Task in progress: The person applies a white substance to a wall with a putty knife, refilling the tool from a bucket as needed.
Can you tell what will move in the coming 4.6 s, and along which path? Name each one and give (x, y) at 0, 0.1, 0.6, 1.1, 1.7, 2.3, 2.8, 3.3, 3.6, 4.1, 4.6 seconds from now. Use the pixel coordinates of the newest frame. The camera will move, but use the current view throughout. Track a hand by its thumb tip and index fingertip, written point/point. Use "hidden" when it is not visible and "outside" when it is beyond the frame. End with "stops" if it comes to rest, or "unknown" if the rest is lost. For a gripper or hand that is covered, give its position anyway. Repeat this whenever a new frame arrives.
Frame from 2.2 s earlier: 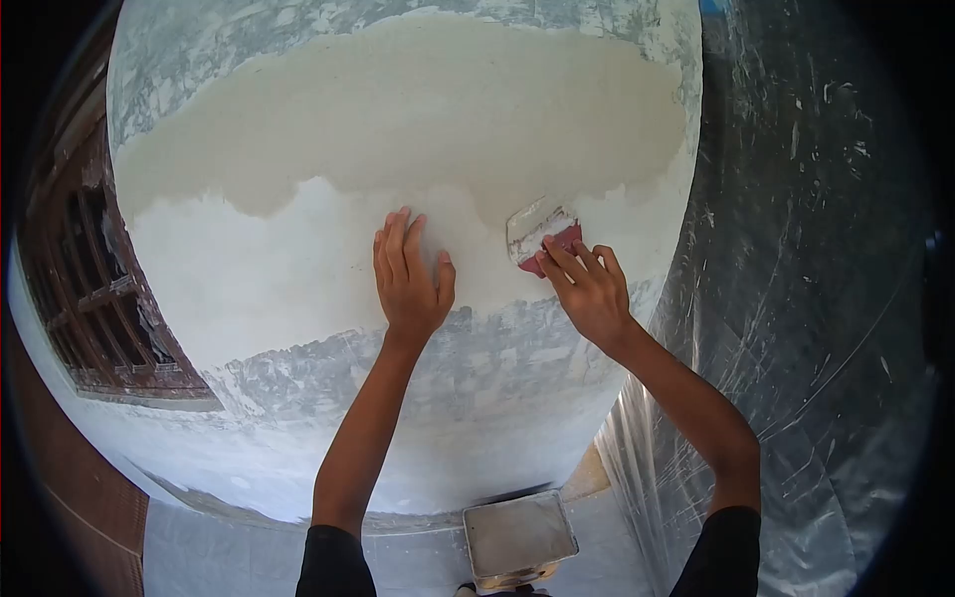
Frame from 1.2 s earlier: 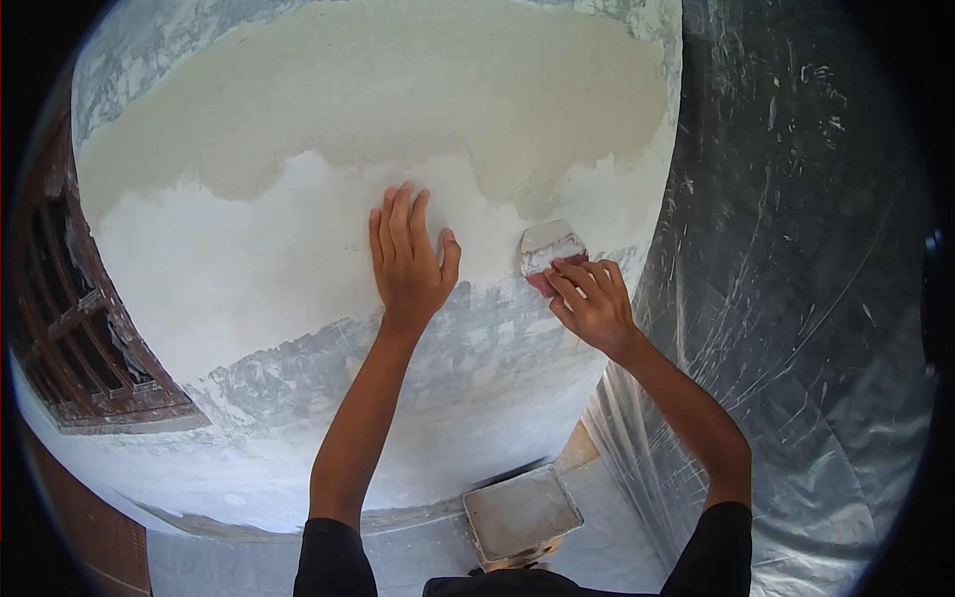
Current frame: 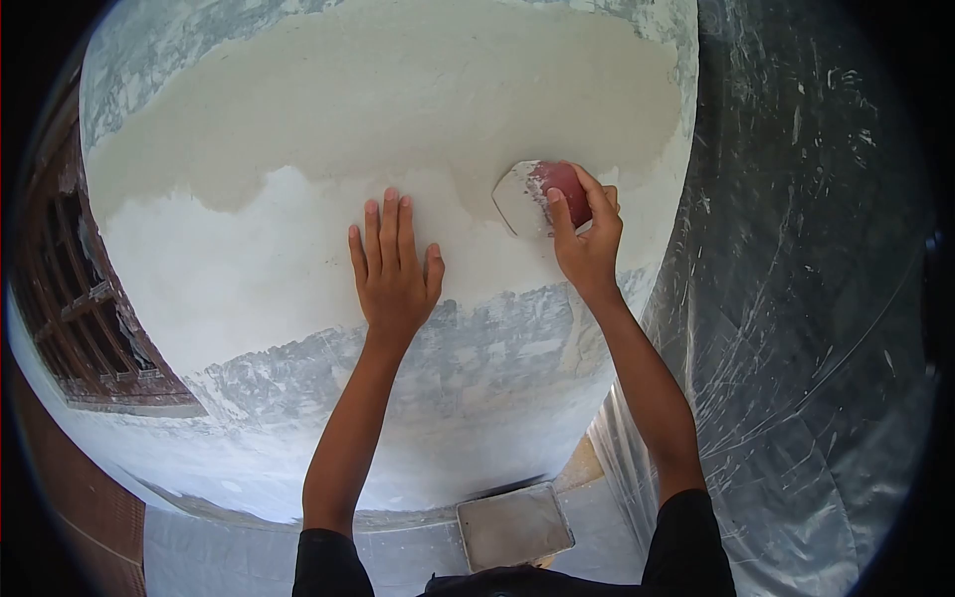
red putty knife: (542, 197) (566, 178) (544, 208) (552, 210) (623, 184) (624, 175) (613, 181) (568, 187) (605, 176) (561, 199) (559, 210)
right hand: (548, 199)/(560, 169) (579, 177)/(595, 153) (563, 203)/(580, 177) (572, 204)/(590, 180) (639, 181)/(650, 170) (645, 173)/(656, 161) (630, 178)/(639, 163) (586, 182)/(601, 161) (606, 176)/(620, 158) (583, 193)/(597, 168) (584, 201)/(600, 177)

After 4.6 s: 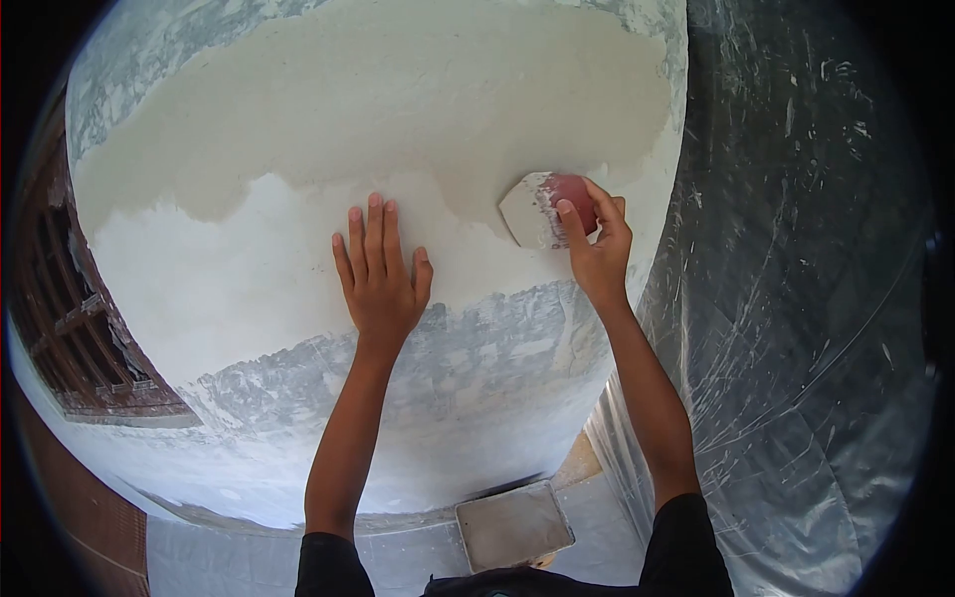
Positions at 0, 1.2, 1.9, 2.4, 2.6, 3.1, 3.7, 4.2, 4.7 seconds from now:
red putty knife: (548, 209) (562, 204) (614, 166) (616, 154) (562, 169) (543, 193) (654, 198) (612, 283) (552, 432)
right hand: (573, 200)/(588, 174) (579, 202)/(592, 179) (623, 163)/(632, 154) (631, 153)/(640, 143) (586, 167)/(601, 149) (570, 183)/(584, 161) (677, 201)/(680, 196) (632, 282)/(630, 273) (566, 432)/(565, 421)

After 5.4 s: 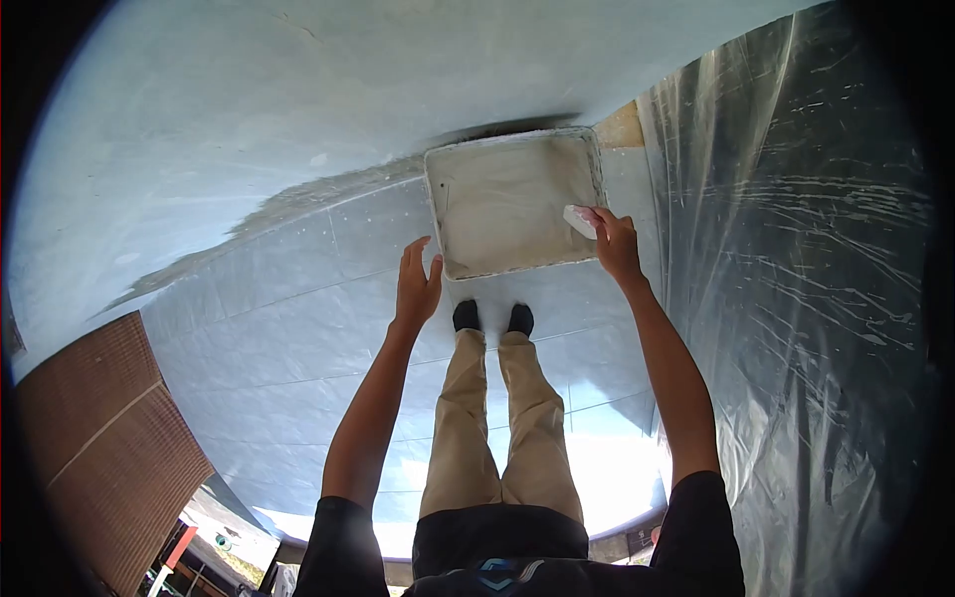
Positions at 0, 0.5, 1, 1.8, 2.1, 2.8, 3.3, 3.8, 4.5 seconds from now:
red putty knife: (583, 221) (579, 238) (583, 239) (587, 233) (595, 235) (655, 183) hidden hidden hidden
left hand: (438, 257)/(428, 237) (454, 271)/(436, 250) (454, 273)/(436, 254) (446, 279)/(431, 258) (442, 280)/(426, 261) (439, 184)/(423, 144) unknown
right hand: (596, 224)/(592, 209) (595, 238)/(587, 230) (600, 236)/(587, 226) (599, 230)/(583, 218) (602, 219)/(592, 213) (692, 175)/(671, 148) unknown

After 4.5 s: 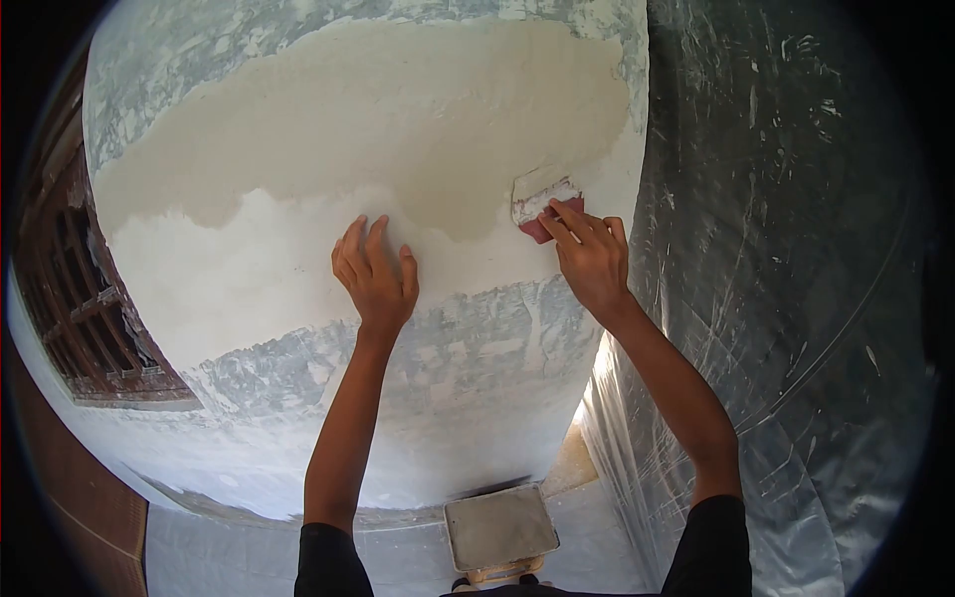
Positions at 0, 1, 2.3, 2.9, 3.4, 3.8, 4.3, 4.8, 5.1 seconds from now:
red putty knife: (546, 204) (553, 225) (550, 200) (589, 184) (596, 184) (565, 205) (610, 162) (642, 152) (558, 184)
right hand: (563, 235)/(550, 216) (564, 246)/(566, 227) (569, 197)/(585, 165) (593, 189)/(611, 162) (605, 187)/(624, 164) (581, 203)/(596, 174) (607, 167)/(625, 146) (645, 151)/(662, 139) (573, 183)/(590, 156)

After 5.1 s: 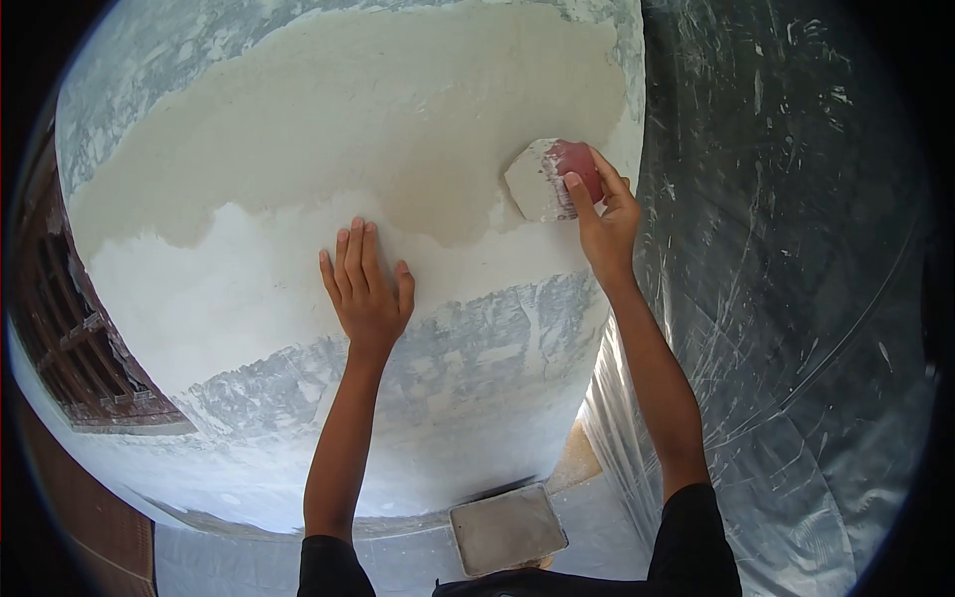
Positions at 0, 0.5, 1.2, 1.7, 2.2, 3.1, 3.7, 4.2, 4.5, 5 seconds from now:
red putty knife: (554, 179) (523, 187) (619, 152) (585, 154) (542, 205) (518, 183) (590, 148) (532, 164) (611, 144) (580, 175)
right hand: (570, 177)/(586, 148) (541, 184)/(556, 152) (629, 152)/(645, 136) (603, 155)/(618, 132) (562, 201)/(572, 172) (531, 180)/(545, 147) (592, 149)/(607, 129) (553, 159)/(570, 135) (612, 145)/(627, 130) (591, 175)/(605, 154)

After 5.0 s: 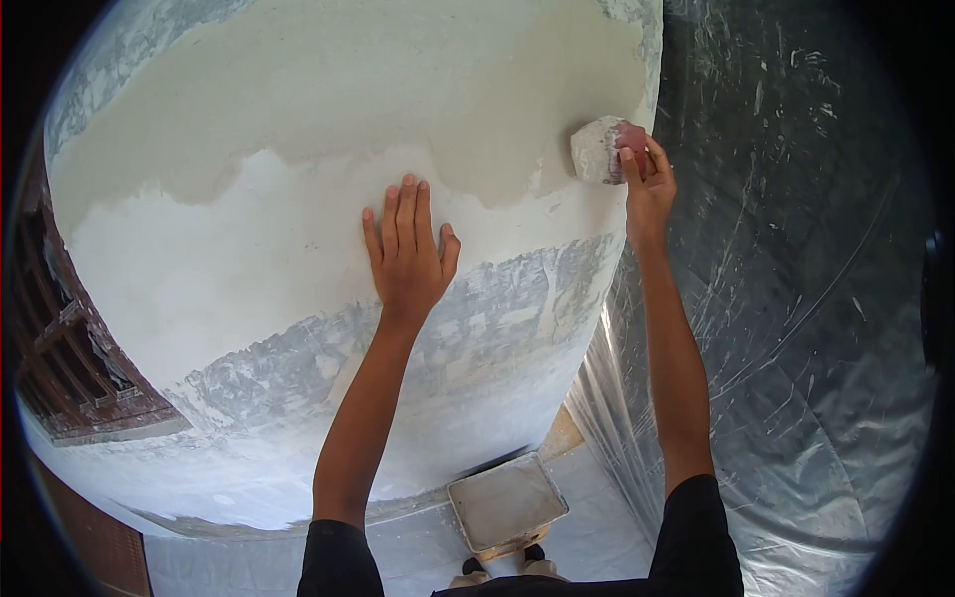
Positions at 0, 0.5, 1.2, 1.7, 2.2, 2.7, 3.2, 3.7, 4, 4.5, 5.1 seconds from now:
red putty knife: (609, 151) (572, 175) (633, 170) (644, 222) (530, 430) (529, 507) (537, 511) (544, 513) stops
left hand: (439, 227)/(421, 187) (439, 230)/(423, 189) (456, 266)/(439, 224) (463, 311)/(449, 269) (457, 456)/(447, 437) (466, 536)/(457, 526) (473, 546)/(462, 539) (474, 544)/(463, 537) (474, 544)/(464, 539) (470, 548)/(460, 543) (463, 552)/(453, 545)
right hand: (620, 152)/(630, 135) (596, 171)/(606, 152) (642, 173)/(649, 166) (655, 227)/(661, 221) (539, 427)/(543, 417) (536, 506)/(532, 501) (547, 511)/(542, 508) (550, 509)/(545, 509) (551, 508)/(542, 509) (545, 507)/(534, 508) (544, 500)/(536, 501)

